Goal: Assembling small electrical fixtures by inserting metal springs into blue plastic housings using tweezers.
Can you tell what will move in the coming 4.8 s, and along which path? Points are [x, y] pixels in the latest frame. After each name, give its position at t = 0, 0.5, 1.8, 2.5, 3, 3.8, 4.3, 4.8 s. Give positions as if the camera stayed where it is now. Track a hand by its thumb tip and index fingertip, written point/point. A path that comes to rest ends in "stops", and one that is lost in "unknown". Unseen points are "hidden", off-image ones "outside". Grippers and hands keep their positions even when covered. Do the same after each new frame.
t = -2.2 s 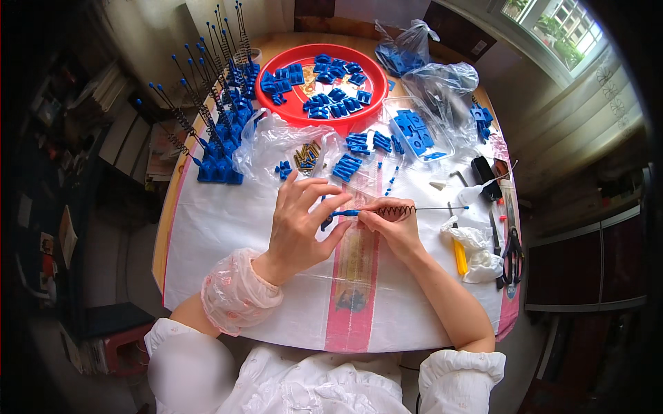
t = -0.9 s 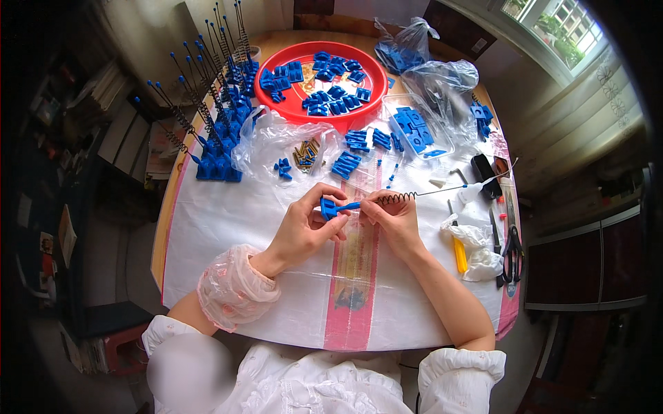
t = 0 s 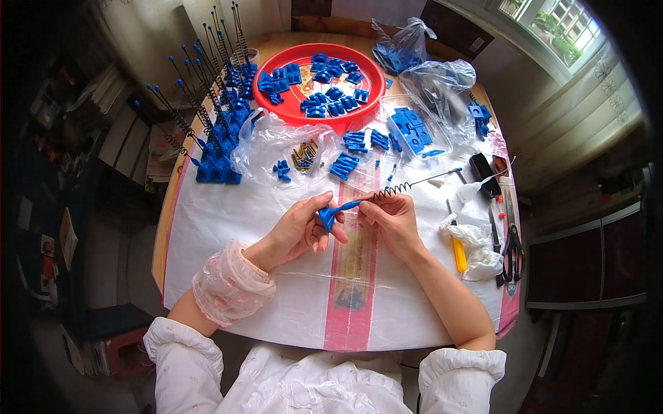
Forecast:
left hand: [325, 192]/[341, 216] [339, 210]/[345, 213] [343, 216]/[342, 210] [343, 217]/[343, 212] [344, 217]/[348, 205] [343, 215]/[348, 207] [346, 220]/[349, 209] [348, 219]/[350, 207]

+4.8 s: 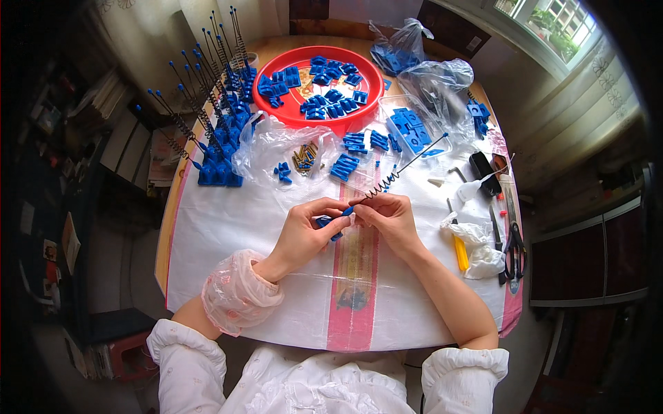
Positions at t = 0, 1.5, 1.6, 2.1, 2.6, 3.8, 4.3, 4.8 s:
coiled wire antenna with blue plastic base: [371, 194] [383, 191] [384, 190] [385, 189] [385, 189] [381, 194] [380, 200] [380, 201]
left hand: [349, 221]/[350, 209] [350, 223]/[336, 191] [345, 217]/[335, 189] [335, 202]/[335, 192] [344, 212]/[341, 196] [347, 218]/[349, 213] stops
right hand: [358, 209]/[353, 206] [365, 200]/[363, 196] [366, 199]/[363, 196] [366, 198]/[363, 194] [368, 198]/[365, 194] [363, 206]/[361, 203] [360, 210]/[359, 206] [358, 212]/[357, 206]

